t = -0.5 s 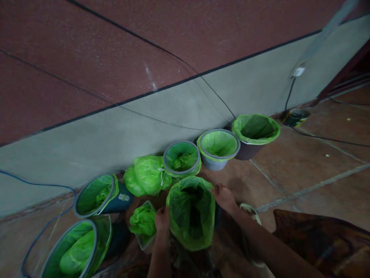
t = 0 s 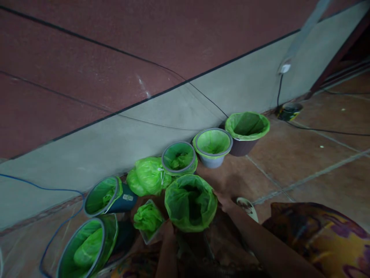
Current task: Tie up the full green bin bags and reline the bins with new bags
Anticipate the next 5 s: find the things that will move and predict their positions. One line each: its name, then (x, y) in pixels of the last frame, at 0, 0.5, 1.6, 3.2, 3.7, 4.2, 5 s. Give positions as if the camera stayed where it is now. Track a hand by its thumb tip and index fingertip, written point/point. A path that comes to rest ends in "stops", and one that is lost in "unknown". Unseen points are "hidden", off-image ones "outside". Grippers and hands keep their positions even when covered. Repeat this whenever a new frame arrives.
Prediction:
green bin bag: (191, 202) (191, 202) (190, 204) (187, 202) (192, 207) (190, 207) (190, 210)

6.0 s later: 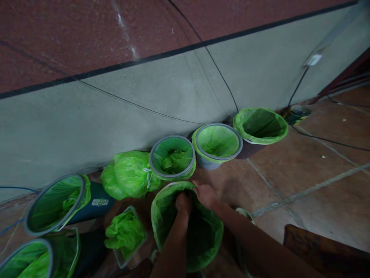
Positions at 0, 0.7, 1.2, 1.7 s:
green bin bag: (187, 225) (194, 217) (192, 219) (192, 222)
dark blue round bin: (188, 227) (194, 220) (192, 222) (192, 223)
left hand: (190, 195)/(187, 198) (156, 191)/(150, 187) (196, 195)/(192, 193) (201, 202)/(202, 203)
right hand: (194, 188)/(190, 183) (214, 199)/(213, 193) (200, 178)/(195, 178) (201, 188)/(197, 181)

